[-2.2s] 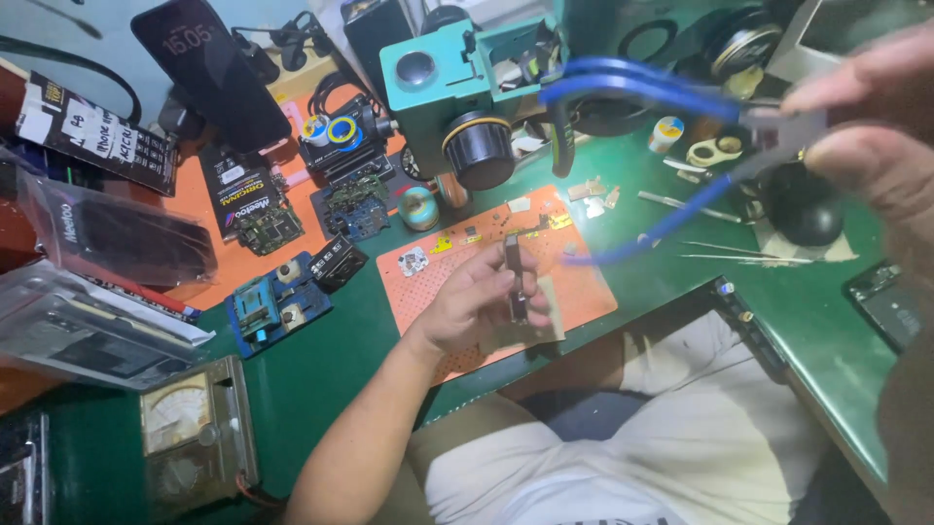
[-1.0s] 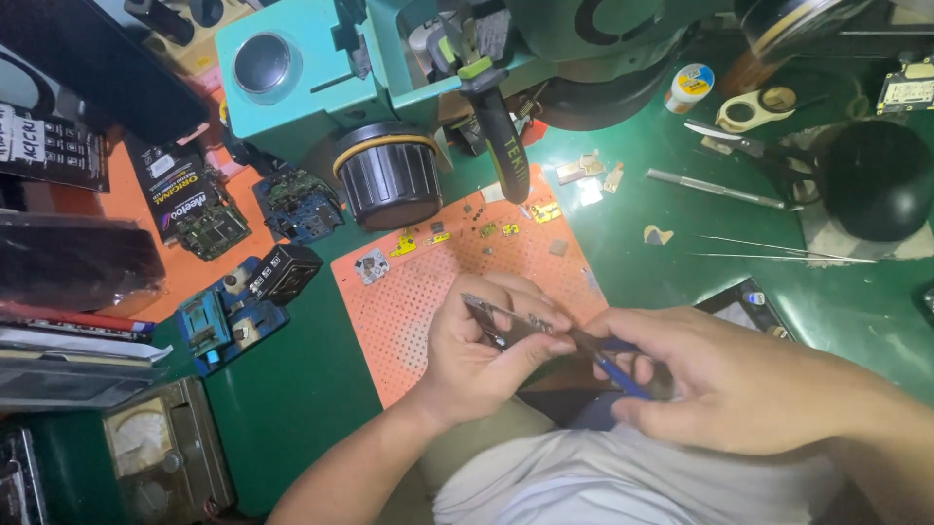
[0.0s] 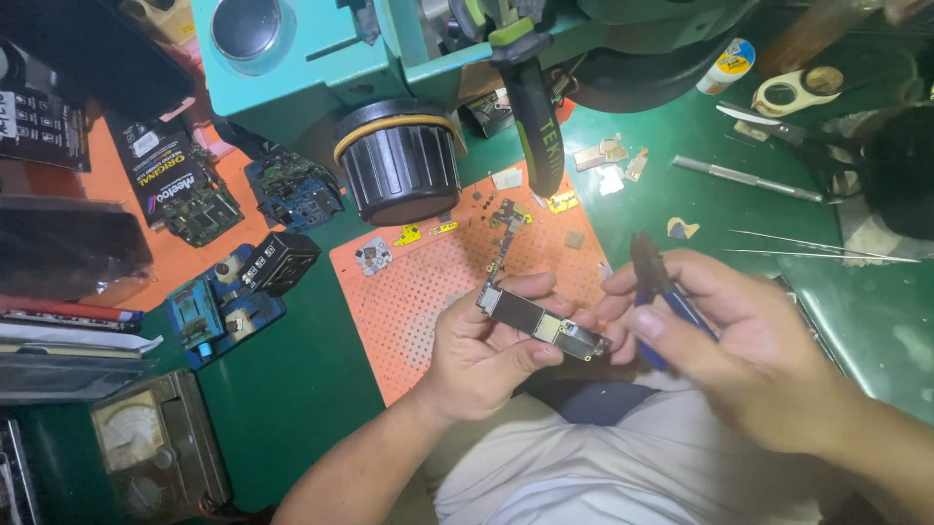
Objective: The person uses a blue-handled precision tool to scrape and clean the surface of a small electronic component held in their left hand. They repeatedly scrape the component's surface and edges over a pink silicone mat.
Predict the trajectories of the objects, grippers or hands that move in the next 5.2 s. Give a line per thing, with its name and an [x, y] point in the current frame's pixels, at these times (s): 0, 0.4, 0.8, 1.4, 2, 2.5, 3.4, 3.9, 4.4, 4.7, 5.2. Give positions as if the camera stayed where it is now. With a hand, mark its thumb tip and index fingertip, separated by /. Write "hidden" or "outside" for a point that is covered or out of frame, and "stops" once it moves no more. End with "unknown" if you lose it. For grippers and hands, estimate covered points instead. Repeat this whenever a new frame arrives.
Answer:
blue-handled cutting pliers: [664, 296] [652, 320] [651, 326] [653, 330] [636, 328] [675, 283] [652, 333] [628, 345] stops
narrow black phone logic board: [537, 321] [525, 316] [527, 316] [529, 310] [557, 299] [584, 336] [560, 317] [562, 318] [565, 319] stops
left hand: [554, 355]/[548, 288] [536, 344]/[530, 277] [533, 343]/[530, 281] [533, 347]/[531, 244] [523, 315]/[556, 274] [536, 329]/[573, 312] [557, 351]/[501, 319] [567, 353]/[520, 328] [566, 355]/[521, 334] stops
right hand: [639, 316]/[614, 298] [647, 330]/[638, 273] [660, 338]/[641, 292] [644, 346]/[640, 283] [625, 335]/[624, 291] [626, 314]/[629, 295] [641, 344]/[640, 287] [605, 350]/[619, 313] stops

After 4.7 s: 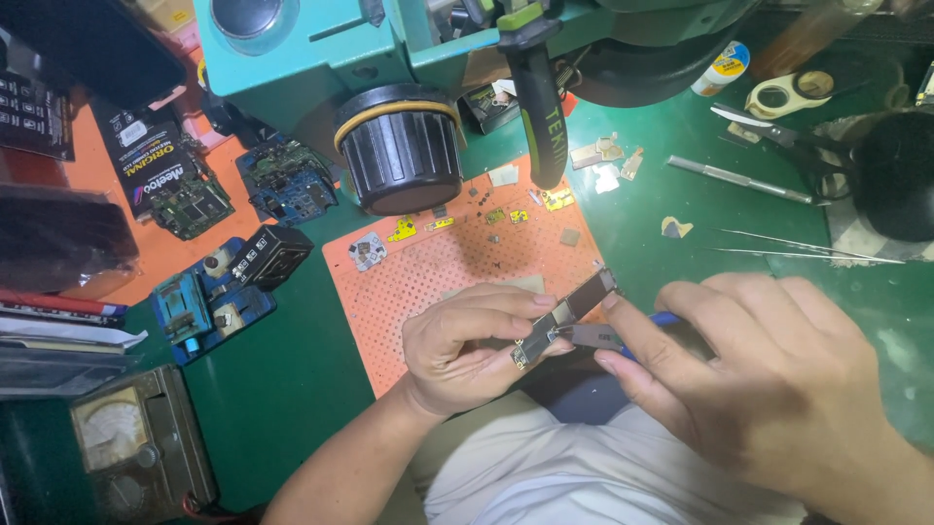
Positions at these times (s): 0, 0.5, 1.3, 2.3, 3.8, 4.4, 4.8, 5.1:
blue-handled cutting pliers: [620, 340] [623, 342] [631, 337] [623, 344] [561, 339] [516, 344] [514, 338] [512, 336]
narrow black phone logic board: [566, 314] [569, 316] [565, 316] [570, 317] [485, 314] [453, 319] [449, 316] [442, 315]
left hand: [564, 350]/[521, 328] [568, 346]/[527, 327] [567, 348]/[517, 329] [568, 350]/[530, 329] [480, 356]/[477, 308] [454, 337]/[443, 316] [445, 335]/[432, 328] [437, 334]/[426, 331]
right hand: [600, 348]/[617, 311] [603, 351]/[620, 314] [623, 336]/[636, 313] [605, 353]/[620, 312] [569, 364]/[562, 320] [531, 357]/[504, 320] [528, 351]/[506, 322] [525, 347]/[504, 321]

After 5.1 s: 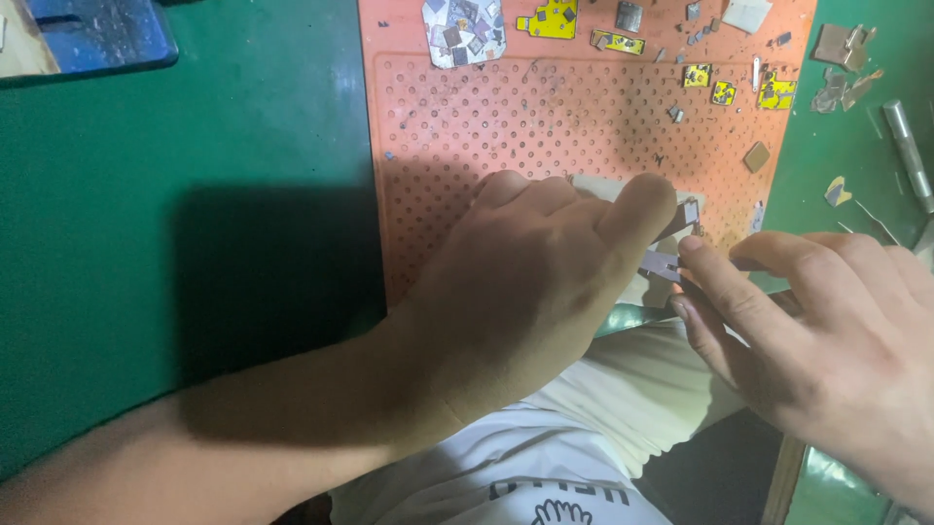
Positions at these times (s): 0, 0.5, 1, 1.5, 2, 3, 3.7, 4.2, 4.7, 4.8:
blue-handled cutting pliers: [676, 271] [674, 272] [674, 270] [679, 268] [678, 266] [689, 263] [680, 266] [680, 265] [703, 261] [695, 265]
left hand: [610, 243]/[630, 239] [621, 236]/[629, 244] [631, 239]/[629, 247] [609, 231]/[625, 246] [606, 231]/[625, 248] [598, 247]/[624, 244] [591, 258]/[624, 242] [614, 231]/[628, 246] [594, 260]/[621, 242] [591, 257]/[621, 240]
right hand: [677, 289]/[689, 248] [681, 291]/[687, 249] [681, 294]/[691, 245] [686, 292]/[696, 243] [683, 288]/[689, 240] [691, 281]/[691, 236] [687, 277]/[693, 240] [688, 275]/[694, 243] [705, 282]/[705, 240] [701, 281]/[708, 239]

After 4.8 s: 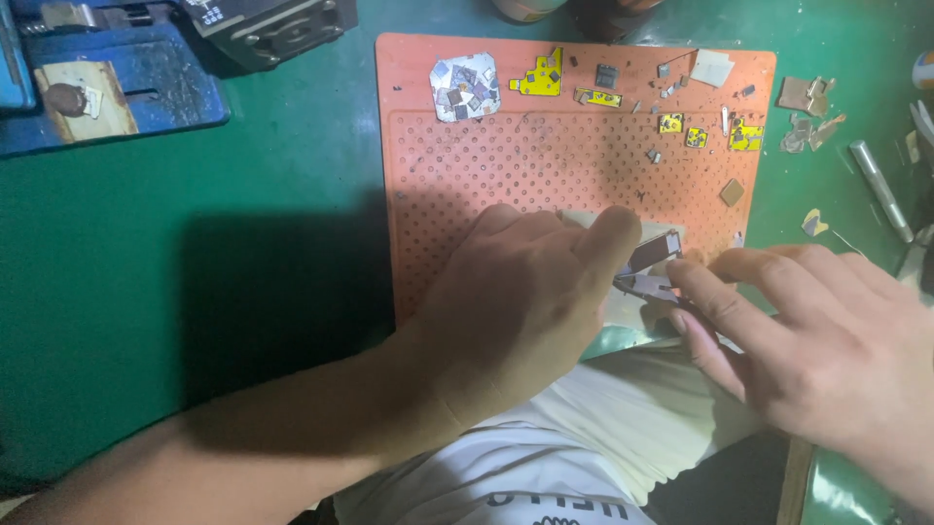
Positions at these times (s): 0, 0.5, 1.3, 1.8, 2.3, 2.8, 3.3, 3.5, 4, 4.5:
right hand: [676, 308]/[680, 270] [663, 309]/[672, 272] [670, 304]/[671, 269] [663, 302]/[676, 268] [659, 296]/[672, 266] [675, 289]/[667, 254] [667, 296]/[680, 260] [662, 300]/[672, 260] [668, 279]/[682, 269] [669, 287]/[673, 257]

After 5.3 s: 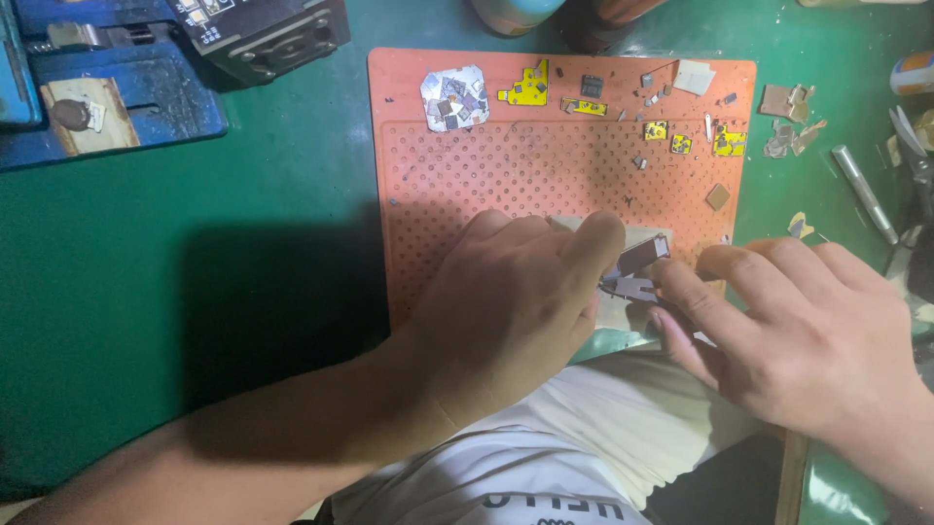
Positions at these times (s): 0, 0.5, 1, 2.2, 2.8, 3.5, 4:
blue-handled cutting pliers: [651, 293] [648, 292] [652, 287] [648, 287] [773, 306] [773, 299] [711, 316]
narrow black phone logic board: [635, 258] [635, 258] [637, 256] [637, 257] [631, 272] [693, 310] [627, 293]
left hand: [559, 282]/[581, 276] [561, 278]/[580, 281] [563, 284]/[582, 278] [564, 282]/[584, 279] [564, 293]/[595, 268] [683, 373]/[688, 230] [636, 309]/[653, 173]
right hand: [656, 298]/[669, 268] [655, 298]/[668, 273] [665, 298]/[669, 271] [660, 292]/[662, 270] [740, 318]/[751, 264] [751, 300]/[735, 255] [670, 305]/[702, 279]

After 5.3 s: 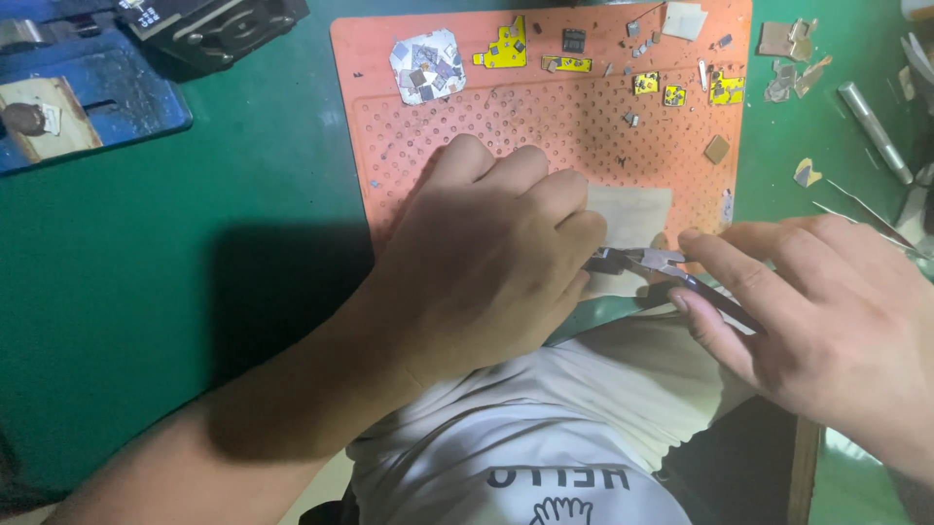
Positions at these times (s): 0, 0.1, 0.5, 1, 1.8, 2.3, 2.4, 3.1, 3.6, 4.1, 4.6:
blue-handled cutting pliers: [682, 273] [682, 274] [657, 279] [643, 269] [648, 288] [871, 324] outside outside [885, 321] [872, 321] [878, 327]
narrow black phone logic board: [601, 258] [603, 257] [612, 244] [605, 243] [593, 244] [652, 283] [738, 288] [864, 305] [845, 292] [832, 291] [834, 298]
left hand: [586, 261]/[550, 263] [590, 257]/[548, 259] [616, 263]/[548, 266] [560, 238]/[541, 268] [552, 244]/[531, 281] [592, 297]/[615, 283] [705, 318]/[717, 288] [843, 343]/[891, 222] [820, 341]/[852, 276] [799, 329]/[856, 282] [799, 331]/[875, 283]
right hand: [678, 292]/[687, 241] [678, 292]/[685, 246] [650, 287]/[667, 244] [642, 271]/[659, 249] [660, 297]/[673, 272] [808, 305]/[883, 260] [875, 315]/outside outside [901, 358]/[890, 273] [895, 356]/[876, 280] [905, 355]/[880, 290]

